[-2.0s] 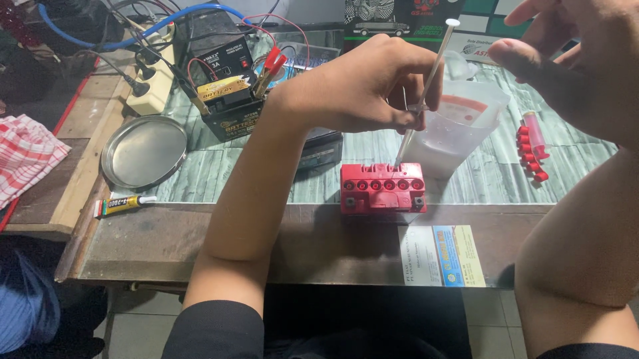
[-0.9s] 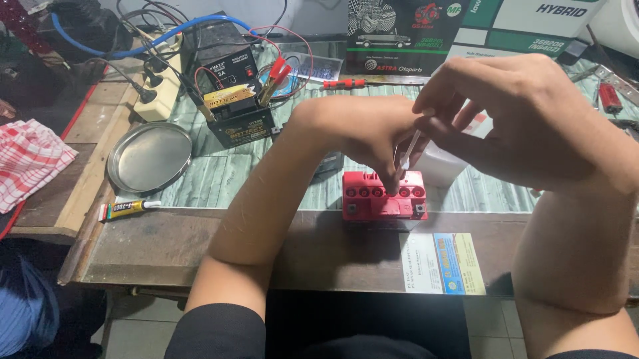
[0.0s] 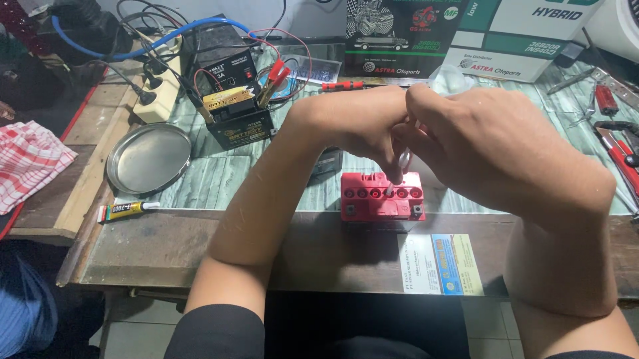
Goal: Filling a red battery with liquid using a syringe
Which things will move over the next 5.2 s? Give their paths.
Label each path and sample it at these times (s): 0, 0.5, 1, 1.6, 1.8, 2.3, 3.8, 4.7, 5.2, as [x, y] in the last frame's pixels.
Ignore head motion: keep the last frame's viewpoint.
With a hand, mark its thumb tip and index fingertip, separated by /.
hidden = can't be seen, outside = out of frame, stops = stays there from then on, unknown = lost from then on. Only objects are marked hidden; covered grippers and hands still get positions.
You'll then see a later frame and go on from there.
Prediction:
thin clear syringe with white plunger: [403, 160] [400, 161] [400, 159] [400, 161] [399, 162] [399, 163] [501, 75] [481, 99] [469, 121]
left hand: [397, 185]/[400, 164] [391, 185]/[408, 153] [394, 190]/[400, 164] [392, 185]/[380, 158] [395, 187]/[375, 152] [398, 194]/[403, 182] [512, 91]/[499, 79] [492, 114]/[476, 107] [478, 113]/[473, 114]
right hand: [402, 142]/[439, 125] [401, 144]/[427, 128] [395, 152]/[419, 138] [396, 178]/[416, 149] [401, 178]/[421, 145] [390, 165]/[417, 146] [514, 67]/[542, 93] [482, 105]/[509, 116] [472, 108]/[514, 117]

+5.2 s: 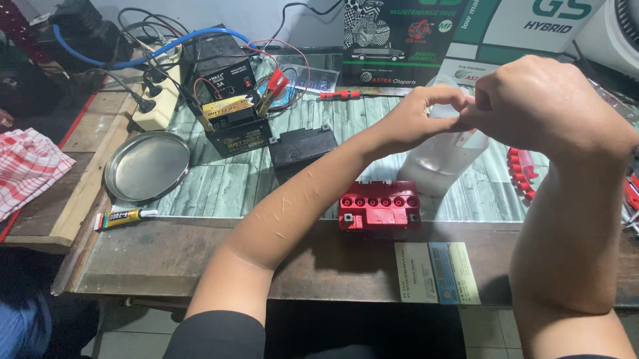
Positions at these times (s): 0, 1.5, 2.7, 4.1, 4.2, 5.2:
thin clear syringe with white plunger: [462, 130] [471, 119] [471, 94] [442, 136] [440, 136] [427, 149]
left hand: [471, 122]/[466, 123] [471, 120]/[468, 123] [473, 112]/[473, 88] [440, 157]/[436, 141] [435, 153]/[426, 139] [418, 167]/[417, 165]
right hand: [466, 117]/[506, 126] [500, 96]/[522, 97] [497, 61]/[515, 41] [445, 126]/[464, 117] [444, 129]/[462, 115] [438, 140]/[439, 125]

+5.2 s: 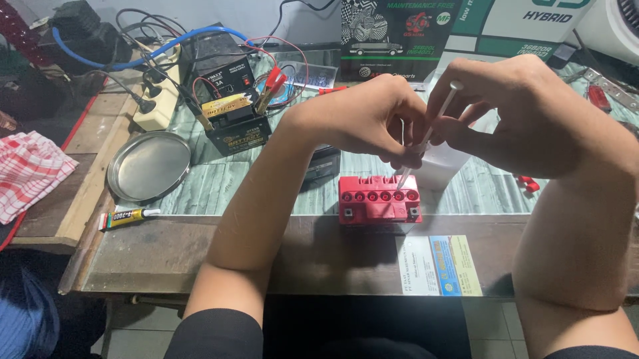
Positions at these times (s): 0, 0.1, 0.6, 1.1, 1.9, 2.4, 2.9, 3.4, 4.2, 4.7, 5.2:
thin clear syringe with white plunger: [424, 143] [423, 144] [418, 153] [408, 159] [414, 155] [413, 157] [411, 160] [409, 165] [405, 172] [404, 177] [482, 121]
left hand: [415, 161]/[414, 159] [415, 157]/[413, 161] [413, 181]/[417, 174] [404, 191]/[402, 183] [405, 192]/[404, 184] [405, 192]/[402, 185] [405, 192]/[404, 185] [402, 190]/[404, 184] [402, 187]/[400, 188] [403, 188]/[399, 186] [403, 202]/[379, 148]
right hand: [436, 133]/[436, 118] [432, 133]/[442, 120] [434, 145]/[426, 131] [410, 142]/[411, 127] [419, 133]/[448, 145] [418, 130]/[439, 145] [418, 139]/[436, 158] [411, 148]/[445, 161] [413, 159]/[448, 168] [409, 157]/[439, 164] [555, 87]/[542, 83]

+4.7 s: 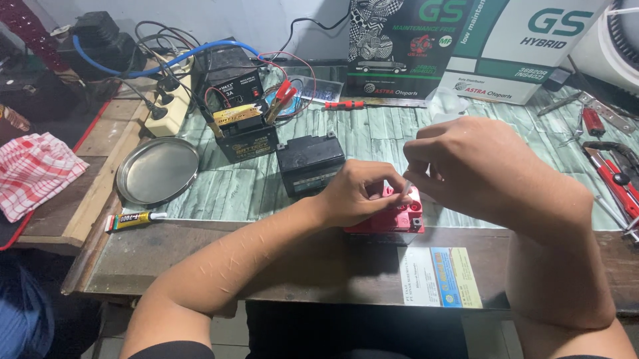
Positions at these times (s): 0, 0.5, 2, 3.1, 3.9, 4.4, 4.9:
thin clear syringe with white plunger: [408, 188] [482, 138] [481, 114] [475, 120] stops
left hand: [408, 199]/[403, 197] [408, 213]/[385, 160] [491, 126]/[487, 112] [476, 126]/[471, 121] [467, 129]/[468, 124] [467, 128]/[469, 125] [466, 132]/[465, 129]
right hand: [414, 169]/[443, 177] [551, 109]/[539, 105] [492, 115]/[501, 114] [485, 122]/[498, 101] [507, 102]/[518, 90] [513, 89]/[534, 70] [511, 98]/[522, 80]

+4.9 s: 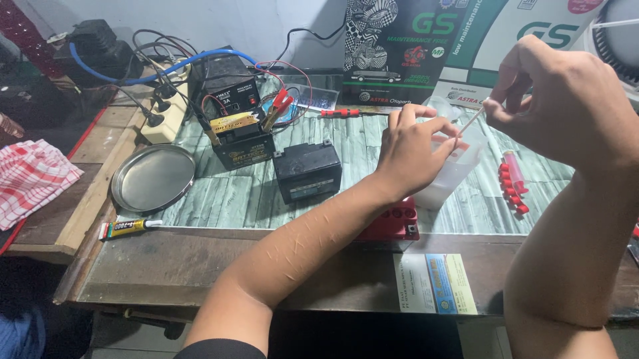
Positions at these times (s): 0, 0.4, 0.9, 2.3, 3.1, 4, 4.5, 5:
thin clear syringe with white plunger: [465, 127] [476, 115] [460, 73] [422, 149] [421, 177] [412, 180] [410, 184] [405, 195]
left hand: [456, 141]/[456, 138] [471, 133]/[466, 128] [462, 98]/[458, 76] [421, 174]/[407, 160] [415, 197]/[423, 187] [413, 203]/[408, 190] [411, 202]/[403, 190] [398, 183]/[393, 185]
right hand: [499, 109]/[509, 92] [507, 73]/[514, 74] [497, 83]/outside [442, 135]/[439, 87] [447, 155]/[439, 153] [406, 174]/[416, 174] [414, 165]/[444, 168] [378, 173]/[430, 184]

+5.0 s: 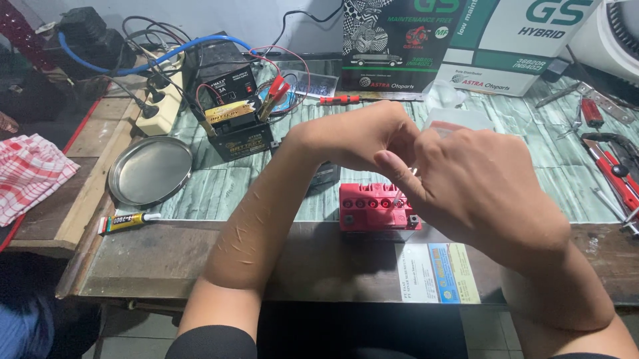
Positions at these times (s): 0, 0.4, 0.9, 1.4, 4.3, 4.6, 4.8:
thin clear syringe with white plunger: [405, 182] [407, 183] [410, 183] [412, 183] [483, 104] [497, 100] [477, 101]
left hand: [398, 170]/[393, 172] [386, 172]/[394, 179] [387, 177]/[390, 178] [400, 179]/[395, 170] unknown
right hand: [377, 160]/[431, 170] [383, 162]/[438, 198] [385, 166]/[432, 199] [434, 150]/[466, 163] [485, 80]/[542, 95] [485, 74]/[541, 101] [469, 65]/[519, 112]

